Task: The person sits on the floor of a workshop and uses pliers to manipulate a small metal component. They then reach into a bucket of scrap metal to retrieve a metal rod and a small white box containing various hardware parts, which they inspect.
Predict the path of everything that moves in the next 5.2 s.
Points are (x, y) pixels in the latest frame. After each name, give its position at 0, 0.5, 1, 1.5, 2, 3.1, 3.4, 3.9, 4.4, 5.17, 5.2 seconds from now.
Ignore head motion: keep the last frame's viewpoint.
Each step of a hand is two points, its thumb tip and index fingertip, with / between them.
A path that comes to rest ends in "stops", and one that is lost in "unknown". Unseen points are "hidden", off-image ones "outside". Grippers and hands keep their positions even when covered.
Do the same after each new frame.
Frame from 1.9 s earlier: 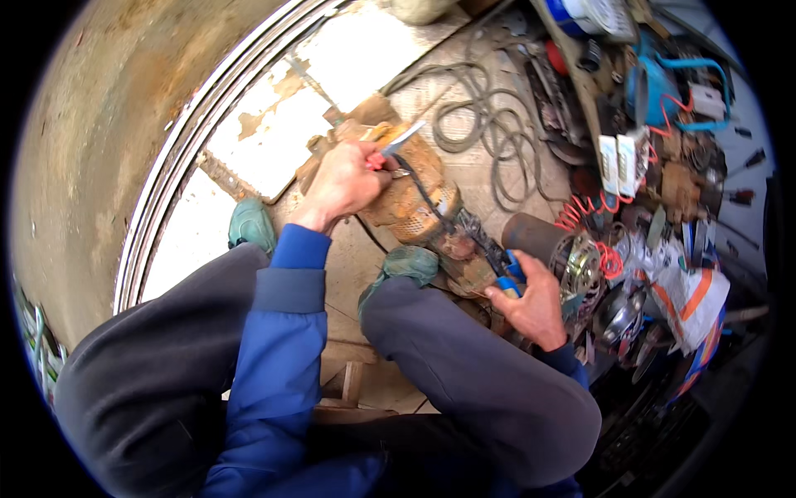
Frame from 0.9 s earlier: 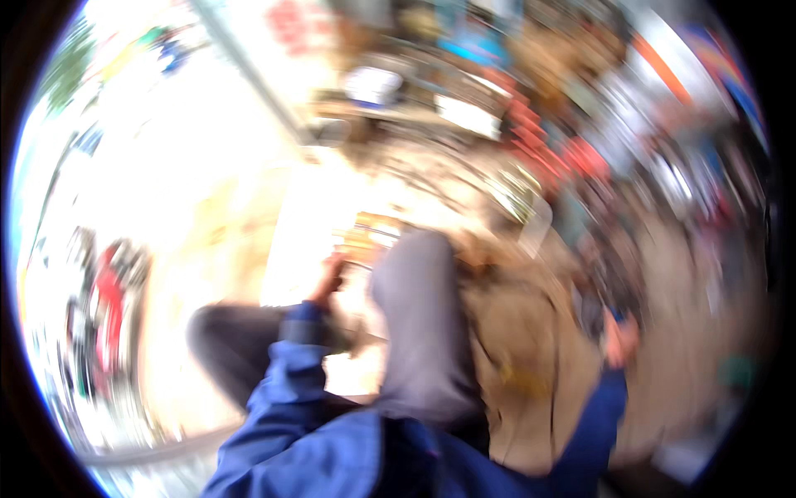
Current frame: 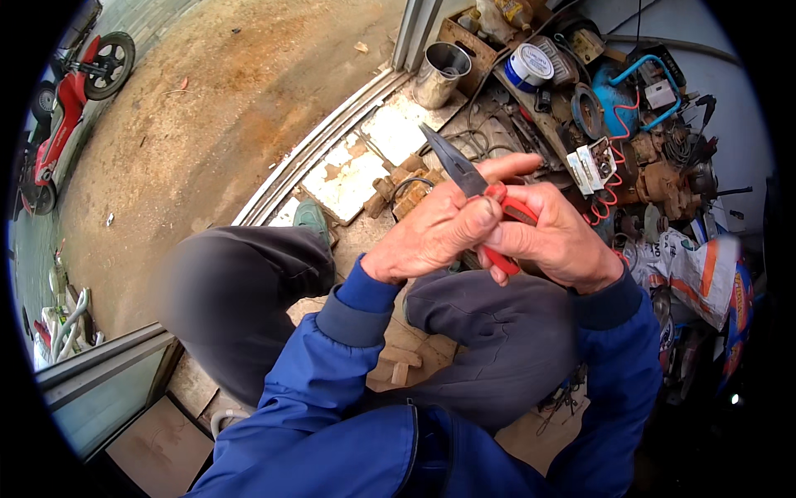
red-handled needle-nose pliers: (479, 194) (470, 199) (472, 202) (467, 211) (467, 211) (468, 206) (470, 206) (468, 200) (466, 193) stops
black pump power cable: (410, 182) (437, 194) stops
left hand: (489, 190)/(522, 173) (427, 200)/(428, 194) (433, 200)/(433, 196) stops
right hand: (481, 233)/(470, 233) (470, 210)/(466, 211) (479, 207)/(479, 203) (473, 218)/(473, 218) (473, 217)/(474, 220) (474, 214)/(473, 211) (475, 209)/(479, 208) (485, 199)/(483, 194) (483, 192)/(476, 177) (472, 189)/(476, 185) (472, 189)/(477, 186)

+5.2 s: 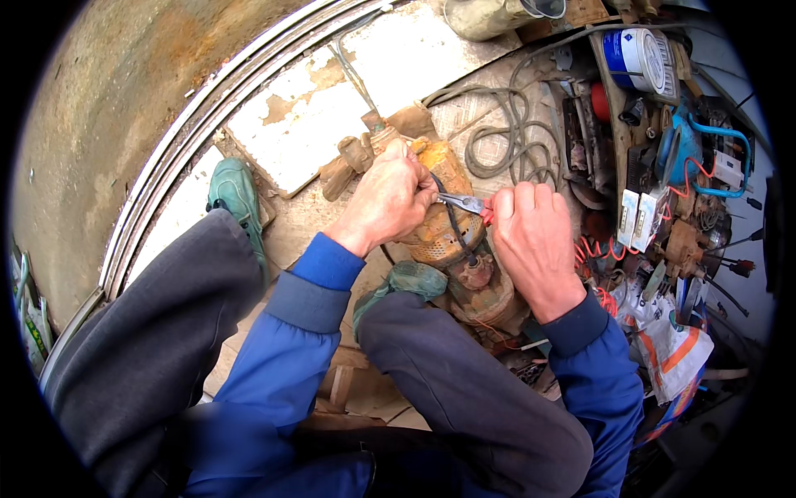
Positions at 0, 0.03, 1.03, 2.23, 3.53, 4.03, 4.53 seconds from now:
red-handled needle-nose pliers: (479, 207) (480, 207) (500, 199) (489, 208) (492, 211) (487, 202) (479, 193)
right hand: (501, 210)/(510, 209) (501, 211)/(511, 211) (512, 211)/(515, 206) (516, 215)/(516, 196) (512, 219)/(515, 216) (515, 207)/(514, 202) (510, 191)/(508, 186)

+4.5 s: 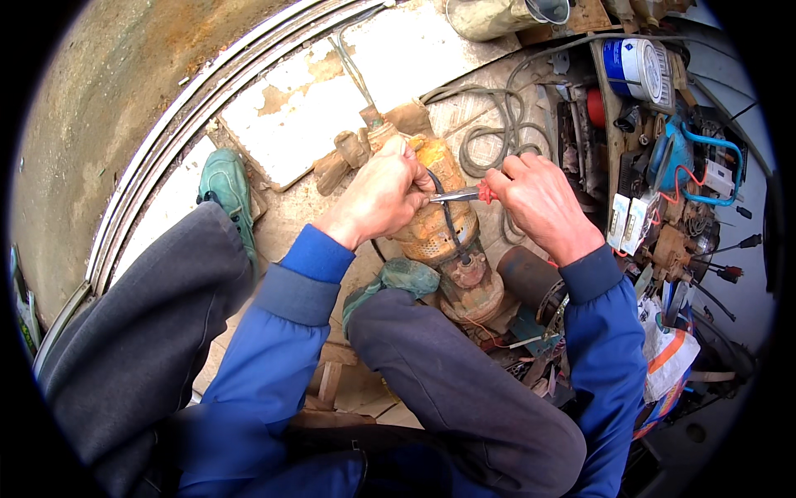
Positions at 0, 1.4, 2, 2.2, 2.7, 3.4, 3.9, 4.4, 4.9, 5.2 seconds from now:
red-handled needle-nose pliers: (476, 193) (494, 201) (482, 211) (481, 211) (481, 211) (482, 207) (484, 206) (477, 230) (472, 236) (470, 230)
right hand: (507, 192)/(506, 187) (515, 212)/(515, 205) (504, 221)/(505, 212) (500, 222)/(503, 215) (497, 223)/(502, 217) (500, 214)/(506, 212) (495, 217)/(502, 208) (473, 248)/(469, 257) (473, 253)/(468, 262) (472, 249)/(474, 262)

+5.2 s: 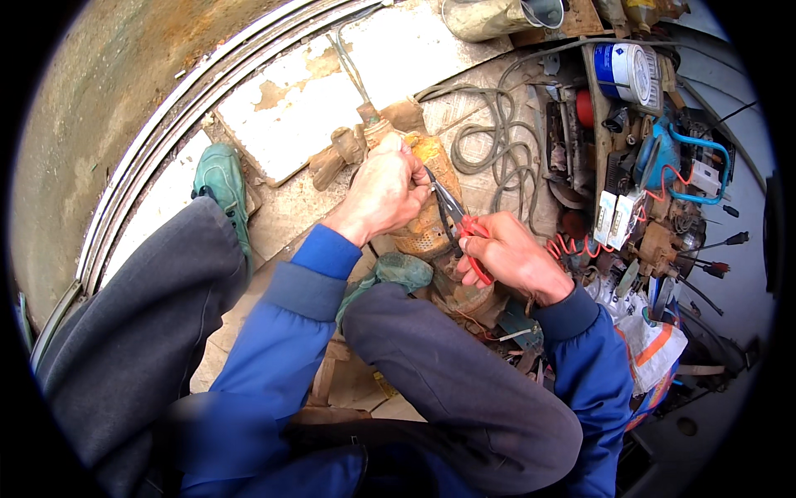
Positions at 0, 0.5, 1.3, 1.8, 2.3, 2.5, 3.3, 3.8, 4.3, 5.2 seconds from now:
red-handled needle-nose pliers: (464, 224) (465, 218) (475, 198) (470, 197) (473, 198) (473, 198) (473, 197) (471, 198) (468, 201) (479, 209)
right hand: (466, 242)/(468, 255) (476, 238)/(486, 243) (498, 208)/(490, 186) (490, 206)/(483, 181) (489, 201)/(491, 200) (486, 202)/(491, 200) (486, 204)/(491, 198) (483, 202)/(489, 200) (481, 210)/(482, 204) (488, 221)/(490, 212)

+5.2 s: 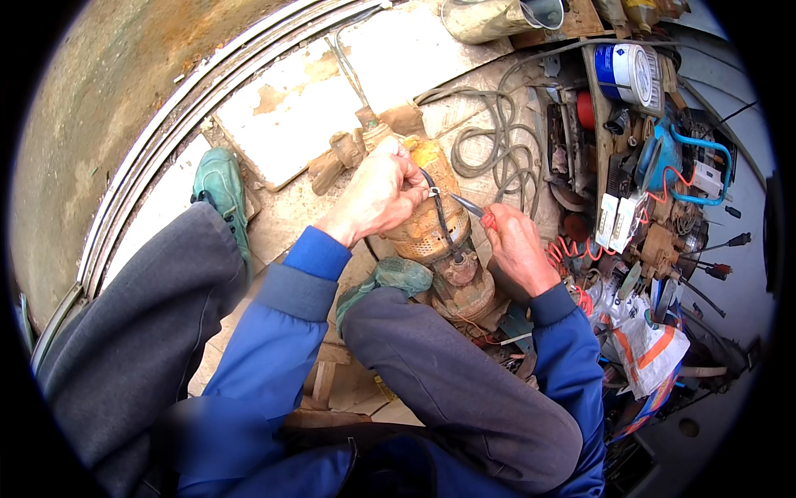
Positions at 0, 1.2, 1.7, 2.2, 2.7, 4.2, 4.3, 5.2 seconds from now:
red-handled needle-nose pliers: (480, 213) (468, 219) (458, 223) (458, 223) (460, 221) stops
black pump power cable: (427, 176) (427, 175) (427, 175) (426, 175) (427, 176) (426, 175) (426, 175) (407, 163)
left hand: (422, 195)/(418, 190) (425, 200)/(420, 192) (426, 196)/(418, 190) (426, 196)/(418, 190) (426, 195)/(418, 190) (425, 196)/(416, 192) (426, 196)/(417, 190) (399, 167)/(403, 155)
right hand: (489, 226)/(491, 216) (469, 226)/(478, 230) (456, 235)/(465, 236) (458, 238)/(464, 232) (471, 237)/(473, 224) stops

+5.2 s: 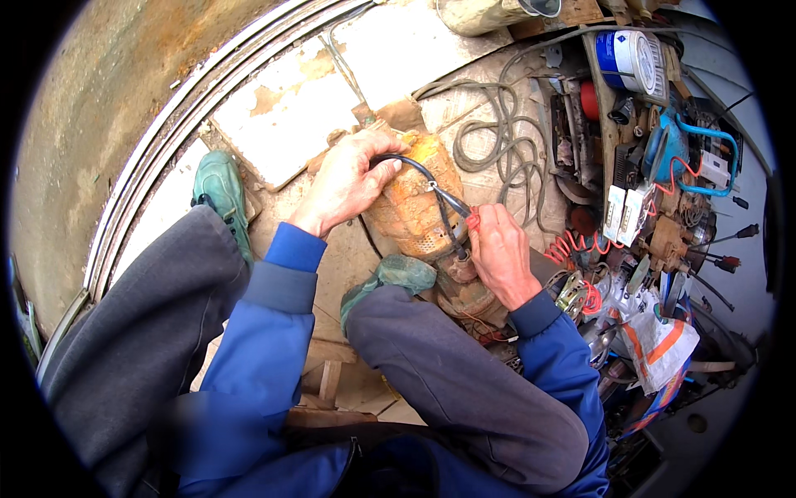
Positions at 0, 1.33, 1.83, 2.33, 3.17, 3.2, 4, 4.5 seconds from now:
red-handled needle-nose pliers: (466, 213) (457, 212) (457, 215) (436, 187) (446, 229) (444, 231) (431, 203) (437, 202)
small metal cable clamp: (432, 186) (426, 184) (424, 185) (424, 180) (425, 172) stops
black pump power cable: (405, 159) (407, 181) (406, 170) (400, 172) (389, 175) stops
left hand: (398, 163)/(402, 152) (419, 191)/(406, 178) (409, 181)/(416, 174) (383, 223)/(392, 184) unknown
right hand: (475, 227)/(480, 218) (464, 221)/(473, 225) (467, 227)/(470, 222) (454, 201)/(456, 199) (457, 284)/(462, 279) (457, 283)/(463, 278) (443, 226)/(450, 223) (444, 215)/(454, 218)

